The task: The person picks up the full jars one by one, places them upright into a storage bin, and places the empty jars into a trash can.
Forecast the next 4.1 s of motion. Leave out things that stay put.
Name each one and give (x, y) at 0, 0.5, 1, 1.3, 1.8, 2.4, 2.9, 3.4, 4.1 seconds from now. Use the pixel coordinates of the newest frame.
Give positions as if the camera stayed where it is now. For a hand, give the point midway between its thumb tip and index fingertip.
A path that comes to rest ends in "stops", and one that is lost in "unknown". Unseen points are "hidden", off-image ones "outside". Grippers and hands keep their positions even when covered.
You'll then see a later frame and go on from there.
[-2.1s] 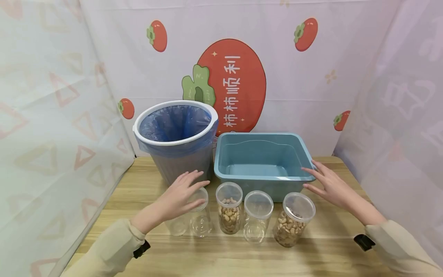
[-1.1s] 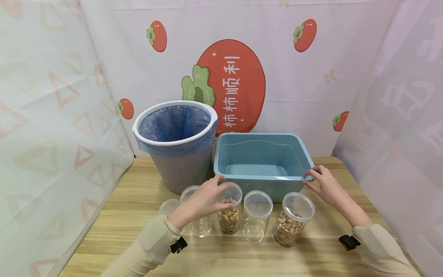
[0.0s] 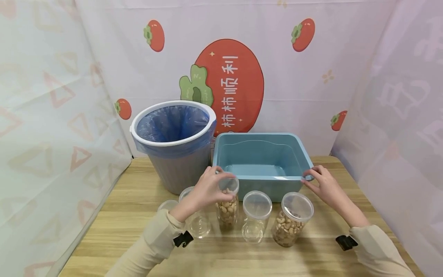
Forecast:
clear lidded jar of nuts: (227, 203) (224, 183) (229, 167) (234, 154) (236, 142) (241, 149) (241, 157) (239, 163) (237, 167)
left hand: (235, 189) (233, 167) (240, 142) (244, 130) (245, 118) (250, 128) (251, 142) (249, 151) (245, 158)

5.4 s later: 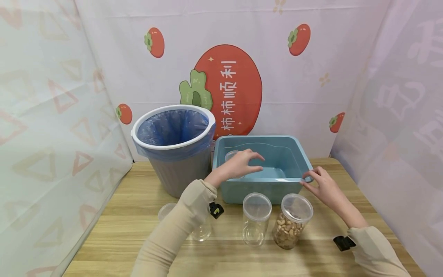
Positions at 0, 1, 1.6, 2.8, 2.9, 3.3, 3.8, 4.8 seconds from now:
wide clear lidded jar of nuts: (291, 222) (291, 222) (291, 222) (293, 226) (295, 224) (294, 214) (290, 197) (276, 154)
left hand: (264, 166) (299, 200) (309, 214) (311, 217) (312, 215) (312, 203) (309, 182) (292, 128)

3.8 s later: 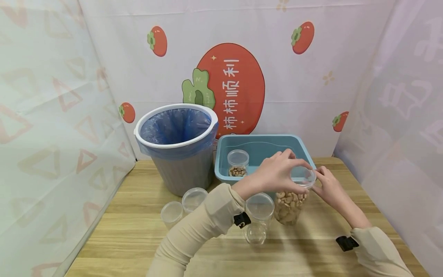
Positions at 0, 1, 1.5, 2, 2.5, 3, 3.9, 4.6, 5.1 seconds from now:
wide clear lidded jar of nuts: (293, 196) (278, 153) (270, 144) (265, 151) (266, 160) (264, 166) (263, 170) stops
left hand: (312, 182) (295, 128) (284, 120) (279, 132) (279, 143) (277, 155) (274, 166) (272, 168) (266, 163)

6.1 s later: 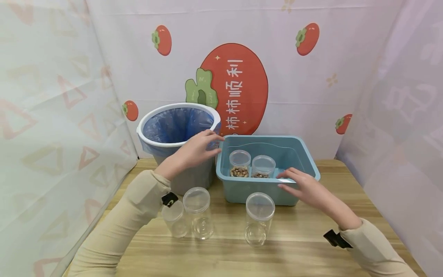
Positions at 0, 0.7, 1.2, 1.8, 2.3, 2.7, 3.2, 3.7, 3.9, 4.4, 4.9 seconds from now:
empty clear lidded jar: (258, 219) (258, 219) (258, 219) (258, 219) (258, 210) (256, 190) (252, 175) (244, 154) (240, 143) (228, 124) (214, 115)
left hand: (223, 147) (176, 143) (163, 144) stops
right hand: (280, 186) (264, 197) (259, 204) (257, 212) (259, 201) (261, 180) (265, 162) (268, 141) (266, 132) (255, 115) (234, 105)

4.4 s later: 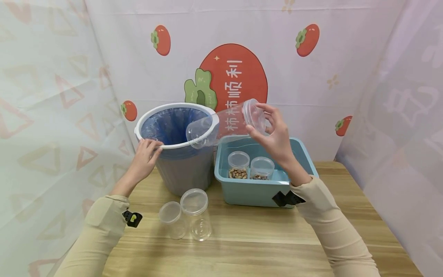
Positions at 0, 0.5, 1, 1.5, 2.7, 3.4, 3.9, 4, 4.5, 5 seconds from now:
empty clear lidded jar: (226, 125) (212, 116) (204, 119) (195, 126) (175, 141) stops
right hand: (254, 116) (232, 106) (216, 108) (202, 115) (198, 171) (192, 195) (190, 203) (190, 205) (188, 208) (188, 209)

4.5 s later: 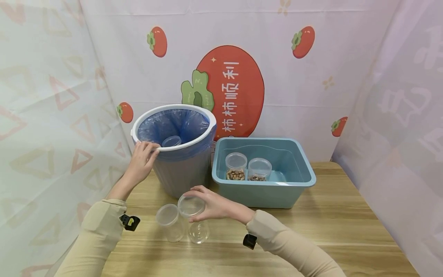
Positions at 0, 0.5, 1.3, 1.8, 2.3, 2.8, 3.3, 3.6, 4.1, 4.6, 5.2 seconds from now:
empty clear lidded jar: (195, 218) (195, 218) (198, 208) (203, 194) (206, 183) (210, 169) (214, 153) (216, 142) (212, 122) (205, 114) (200, 119)
right hand: (186, 210) (185, 211) (193, 197) (199, 183) (208, 169) (218, 151) (232, 132) (237, 121) (235, 106) (222, 101) (209, 107)

